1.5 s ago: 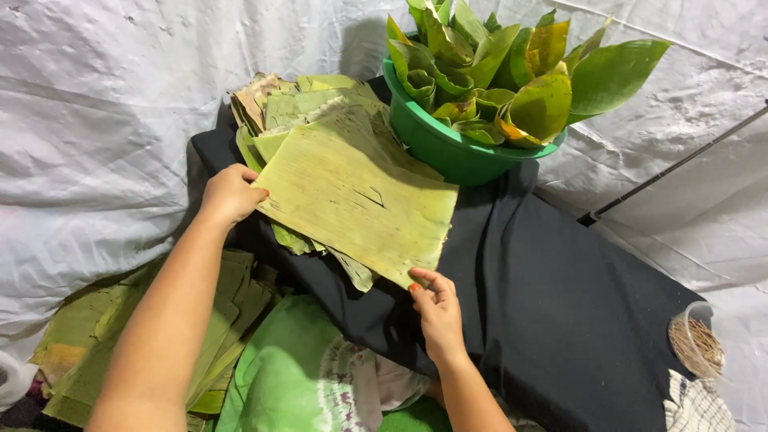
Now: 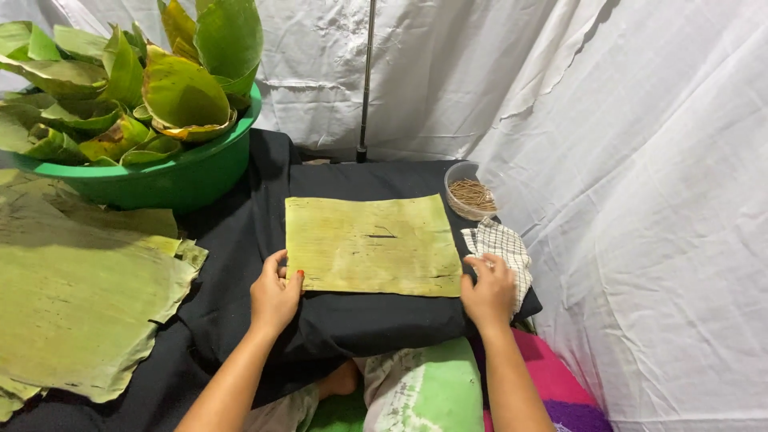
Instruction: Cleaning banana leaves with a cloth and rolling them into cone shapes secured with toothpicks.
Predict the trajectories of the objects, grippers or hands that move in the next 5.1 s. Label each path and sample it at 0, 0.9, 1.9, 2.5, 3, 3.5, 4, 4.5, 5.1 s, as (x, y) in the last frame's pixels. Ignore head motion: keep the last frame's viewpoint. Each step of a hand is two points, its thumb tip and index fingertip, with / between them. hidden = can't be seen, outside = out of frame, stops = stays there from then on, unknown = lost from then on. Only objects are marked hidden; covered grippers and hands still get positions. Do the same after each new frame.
white checkered cloth: (504, 252) (351, 266) (397, 234) (397, 222) (372, 232) (341, 231) (431, 234) (347, 267) (329, 247)
left hand: (299, 275)/(284, 255) (295, 279)/(295, 268) (300, 285)/(298, 265) (294, 282)/(295, 261) (297, 285)/(296, 265) (297, 284)/(299, 265) (295, 281)/(297, 263) (292, 275)/(290, 257) (294, 279)/(285, 247)
right hand: (466, 278)/(466, 262) (359, 257)/(356, 240) (377, 220)/(373, 225) (366, 212)/(367, 196) (366, 208)/(350, 206) (303, 230)/(302, 212) (403, 216)/(399, 207) (311, 278)/(302, 261) (288, 250)/(282, 229)

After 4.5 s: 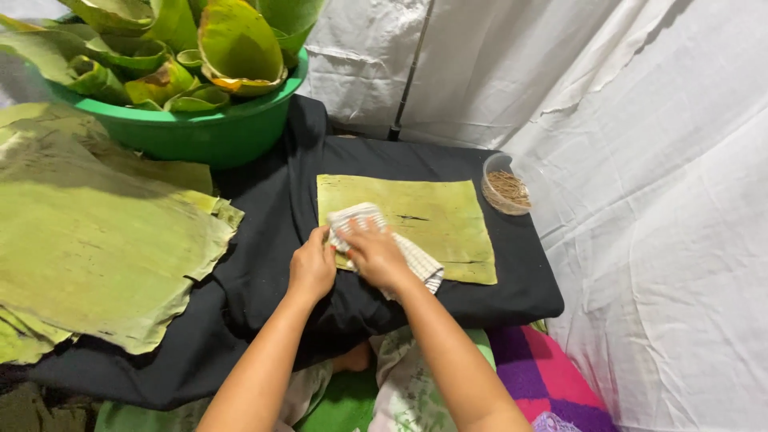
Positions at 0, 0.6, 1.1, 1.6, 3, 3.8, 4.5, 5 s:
rectangular banana leaf sheet: (403, 228) (403, 223) (402, 224) (402, 222) (391, 223) stops
white checkered cloth: (382, 247) (363, 224) (362, 224) (463, 277) (316, 210) (389, 200) (394, 239) (337, 234)
left hand: (329, 248)/(327, 230) (330, 251)/(324, 218) (325, 246)/(327, 226) (326, 250)/(337, 224) (346, 222)/(333, 204) (424, 216)/(413, 196) (420, 237)/(418, 218) (377, 240)/(359, 217)
right hand: (348, 253)/(339, 235) (326, 223)/(319, 200) (326, 221)/(318, 202) (446, 270)/(425, 259) (468, 244)/(463, 226) stops

